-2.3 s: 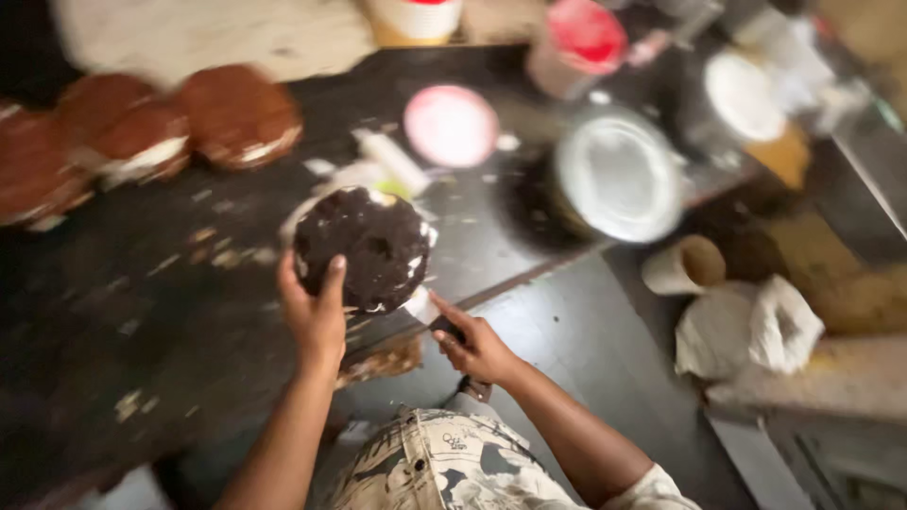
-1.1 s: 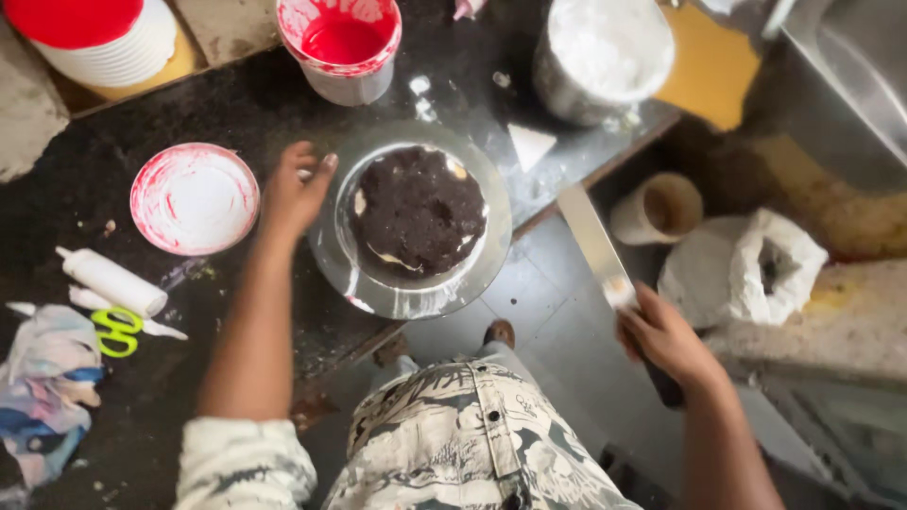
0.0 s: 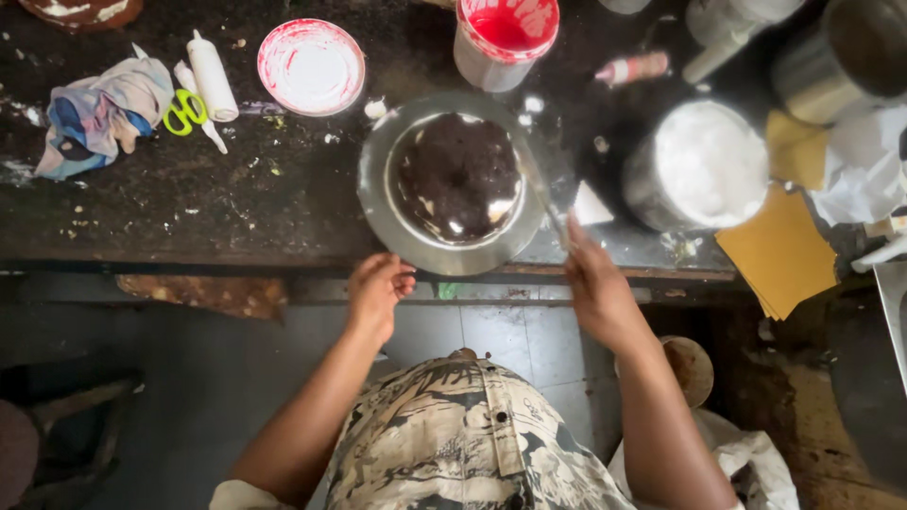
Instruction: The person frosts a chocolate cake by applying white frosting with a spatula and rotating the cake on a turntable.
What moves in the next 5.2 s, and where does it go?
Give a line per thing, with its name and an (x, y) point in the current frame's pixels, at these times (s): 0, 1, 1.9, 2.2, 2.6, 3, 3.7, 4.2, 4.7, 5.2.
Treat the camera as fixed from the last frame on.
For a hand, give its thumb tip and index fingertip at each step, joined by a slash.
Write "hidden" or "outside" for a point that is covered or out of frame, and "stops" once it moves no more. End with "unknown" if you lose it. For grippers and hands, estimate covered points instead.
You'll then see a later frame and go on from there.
round chocolate layer cake: (456, 176) (405, 205) stops
long metal spatula with black handle: (556, 215) (754, 316) (715, 269) (722, 268) (669, 276) (651, 290) (586, 173) (654, 267) (664, 288) (521, 213)
round metal cake turntable: (453, 184) (402, 210) stops
steel pot of white frosting: (701, 167) (701, 167) (710, 205) (707, 210) (707, 209) (594, 179) (619, 182) (645, 219) (605, 184) (657, 185)
left hand: (392, 260)/(395, 258) (560, 265)/(558, 231) (711, 181)/(735, 164) (709, 195)/(731, 186) (706, 192)/(730, 179) (521, 169)/(522, 170) (561, 190)/(559, 174) (633, 197)/(653, 179) (526, 166)/(526, 163) (461, 315)/(461, 295)
right hand: (564, 258)/(568, 215) (766, 348)/(760, 316) (705, 270)/(696, 245) (709, 268)/(691, 250) (682, 288)/(667, 287) (668, 291)/(645, 276) (627, 226)/(605, 192) (647, 270)/(647, 273) (684, 301)/(669, 307) (537, 238)/(521, 220)

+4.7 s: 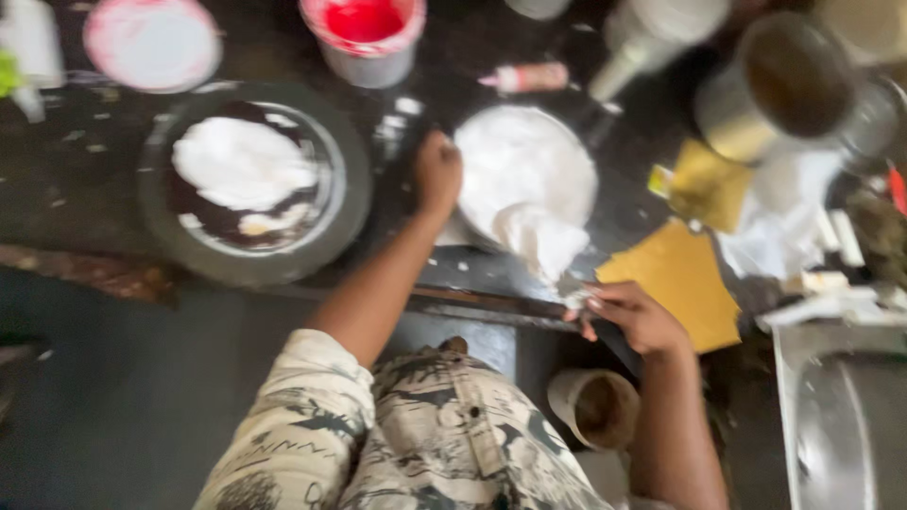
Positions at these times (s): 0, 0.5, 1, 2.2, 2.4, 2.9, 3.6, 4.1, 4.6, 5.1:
round chocolate layer cake: (244, 176) (244, 176) (280, 157) (296, 152) (294, 154) (285, 159) (307, 162) (331, 154) (317, 137) (305, 148)
long metal spatula with black handle: (570, 288) (417, 195) (431, 201) (443, 97) (421, 102) (390, 110) (405, 193) (418, 176) (397, 166) (381, 219)
round metal cake turntable: (255, 184) (255, 184) (287, 174) (304, 183) (304, 183) (296, 183) (305, 176) (323, 177) (315, 171) (313, 176)
steel pot of white frosting: (523, 176) (565, 179) stops
left hand: (449, 151)/(449, 148) (349, 304)/(352, 283) (278, 231)/(201, 184) (191, 217)/(231, 210) (202, 203)/(188, 191) (215, 203)/(219, 186) (213, 221)/(221, 210) (251, 218)/(244, 209) (292, 250)/(295, 246) (284, 257)/(283, 247)
right hand: (588, 301)/(573, 306) (431, 223)/(417, 203) (428, 233)/(422, 218) (455, 140)/(454, 105) (411, 137)/(404, 120) (384, 138)/(380, 127) (434, 228)/(425, 206) (434, 211)/(435, 207) (418, 209)/(412, 182) (405, 246)/(400, 224)

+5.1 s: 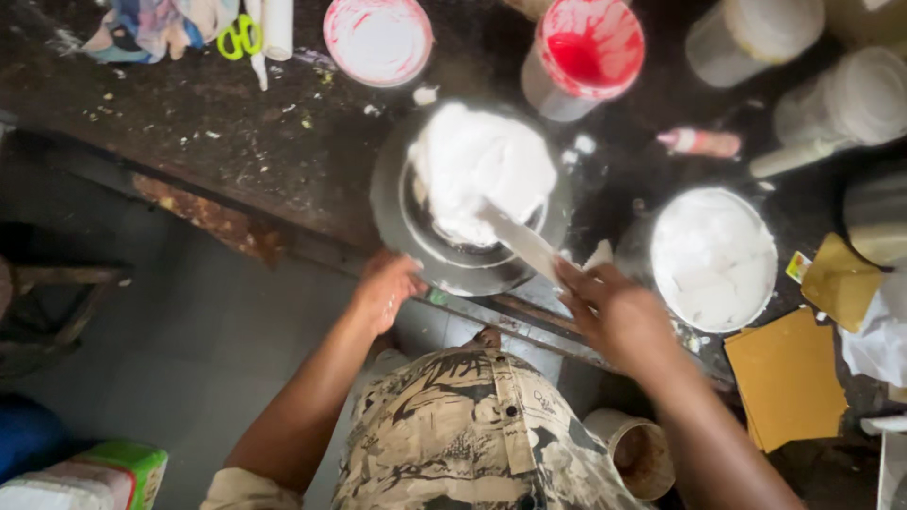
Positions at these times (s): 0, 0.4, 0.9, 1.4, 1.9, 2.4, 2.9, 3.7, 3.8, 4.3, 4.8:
round chocolate layer cake: (482, 173) (484, 182) (494, 182) (497, 163) (489, 168) (486, 182) (481, 176) (473, 168) (473, 162) (475, 177) (494, 192)
long metal spatula with black handle: (546, 259) (572, 229) (558, 239) (561, 241) (544, 240) (541, 237) (542, 223) (558, 220) (522, 246) (575, 216) (579, 236)
left hand: (416, 260)/(414, 250) (410, 260)/(404, 249) (408, 113)/(395, 113) (417, 261)/(420, 265) (428, 278)/(427, 270) (439, 277)/(439, 284) (432, 269)/(432, 265) (404, 256)/(400, 241) (424, 269)/(424, 259) (401, 234)/(403, 224) (404, 138)/(409, 141)
right hand: (564, 291)/(561, 269) (582, 280)/(579, 250) (575, 275)/(576, 255) (584, 279)/(576, 247) (567, 271)/(559, 247) (565, 274)/(556, 249) (557, 253)/(558, 239) (569, 259)/(568, 238) (542, 270)/(537, 249) (580, 259)/(578, 239) (591, 270)/(591, 234)

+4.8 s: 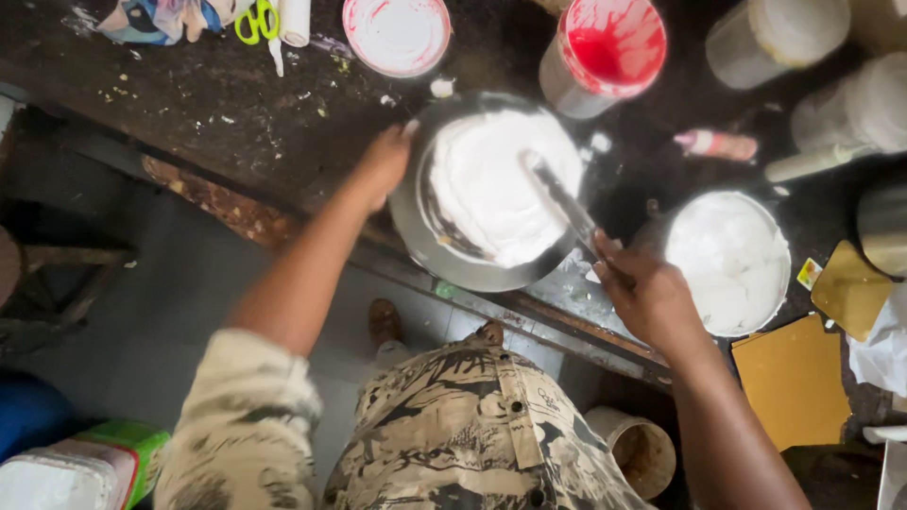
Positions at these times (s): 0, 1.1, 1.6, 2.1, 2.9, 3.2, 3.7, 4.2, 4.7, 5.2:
round chocolate layer cake: (503, 186) (542, 215) (542, 215) (542, 215) (542, 215) (448, 229) (429, 202) (446, 193) (466, 191) (481, 190)
long metal spatula with black handle: (587, 232) (756, 297) (744, 441) (710, 327) (681, 330) (569, 262) (449, 204) (454, 203) (451, 206) (450, 212)
round metal cake turntable: (486, 193) (517, 218) (517, 218) (517, 218) (517, 218) (438, 234) (437, 210) (457, 204) (473, 206) (487, 208)
steel pot of white frosting: (721, 264) (721, 264) (731, 279) (741, 321) (650, 303) stops
left hand: (410, 128)/(414, 132) (409, 285)/(419, 272) (610, 251)/(593, 235) (677, 262)/(702, 255) (522, 279)/(531, 269) (426, 284)/(430, 276) (462, 284)/(471, 270) (458, 275)/(465, 258) (449, 266)/(456, 248) (451, 272)/(461, 256)
right hand: (598, 267)/(599, 231) (731, 335)/(745, 319) (739, 469)/(745, 451) (709, 331)/(694, 314) (706, 367)/(688, 333) (595, 288)/(542, 259) (497, 219)/(494, 216) (496, 225)/(465, 217) (504, 218)/(439, 195) (492, 212)/(485, 210)

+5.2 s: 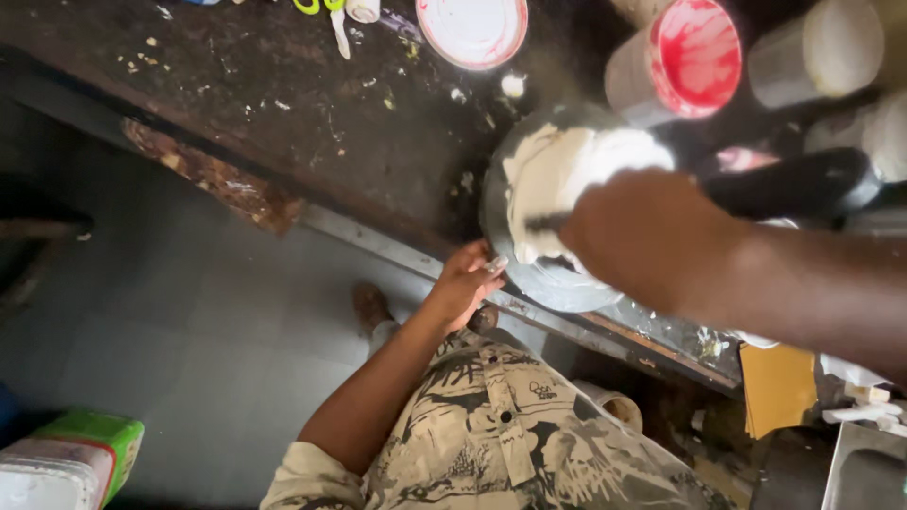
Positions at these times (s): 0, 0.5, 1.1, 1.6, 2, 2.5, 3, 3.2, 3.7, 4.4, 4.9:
round chocolate layer cake: (581, 193) (581, 191) (588, 202) (592, 204) (592, 204) (592, 204) (592, 204) (592, 204) (628, 203) (617, 186) (618, 188)
long metal spatula with black handle: (567, 221) (565, 226) (769, 116) (855, 299) (789, 357) (663, 360) (719, 355) (684, 309) (772, 237) (593, 221) (595, 223)
round metal cake turntable: (574, 210) (573, 211) (575, 213) (560, 214) (560, 214) (560, 214) (560, 214) (560, 214) (607, 211) stops
steel pot of white frosting: (758, 337) (758, 337) (758, 337) (758, 337) (837, 346) (849, 353) (747, 285) (775, 279) stops
left hand: (499, 265)/(505, 247) (498, 268)/(502, 245) (500, 275)/(499, 246) (659, 313)/(641, 291) (728, 264)/(762, 255) (729, 279)/(762, 270) (597, 263)/(619, 248) (532, 311)/(538, 294) (512, 269)/(514, 248) (521, 265)/(523, 237) (516, 256)/(519, 237)
right hand: (627, 230)/(608, 222) (624, 235)/(611, 228) (645, 149)/(638, 141) (878, 333)/(855, 331) (788, 374)/(781, 356) (671, 368)/(655, 361) (726, 385)/(721, 356) (697, 349)/(694, 317) (784, 271)/(784, 266) (636, 233)/(632, 227) (636, 237)/(628, 234)

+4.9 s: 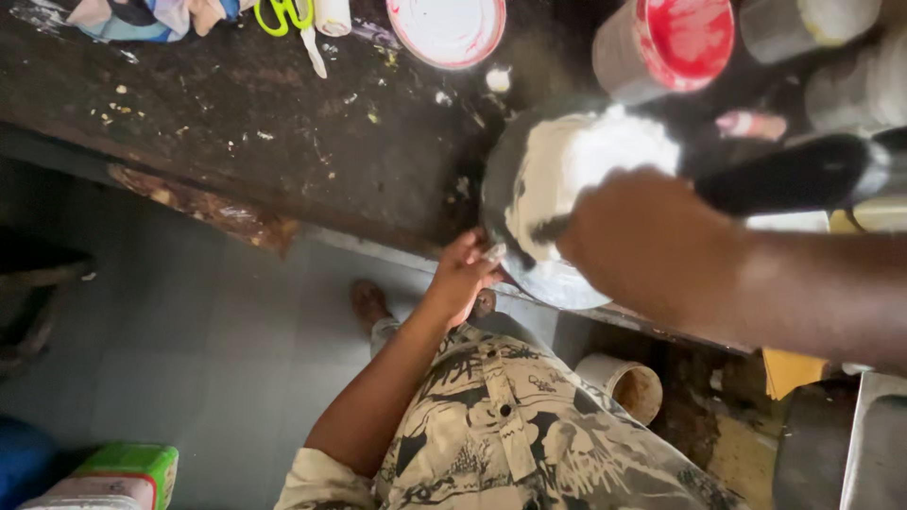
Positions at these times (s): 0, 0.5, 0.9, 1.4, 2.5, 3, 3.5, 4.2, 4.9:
round chocolate layer cake: (588, 184) (596, 207) (586, 198) (589, 198) (590, 200) (645, 243) stops
long metal spatula with black handle: (564, 227) (743, 81) (720, 111) (720, 126) (567, 191) (777, 118) (834, 367) (698, 341) (721, 355)
round metal cake turntable: (577, 205) (580, 214) (577, 209) (578, 212) (576, 212) (607, 248) stops
steel pot of white frosting: (784, 227) (784, 227) (784, 227) (784, 227) (784, 227) (784, 227) (769, 277) (746, 318) (692, 253)
left hand: (498, 256)/(500, 234) (513, 291)/(512, 279) (524, 299)/(520, 276) (513, 279)/(514, 258) (504, 276)/(507, 251) (483, 267)/(454, 227) (691, 255)/(679, 239) (741, 283)/(756, 278) (588, 254)/(589, 244)
right hand: (608, 240)/(601, 236) (617, 151)/(600, 146) (644, 189)/(569, 159) (627, 208)/(545, 197) (631, 211)/(594, 204) (800, 148)/(800, 122) (830, 399)/(835, 380) (693, 336)/(691, 336) (739, 376)/(717, 373)

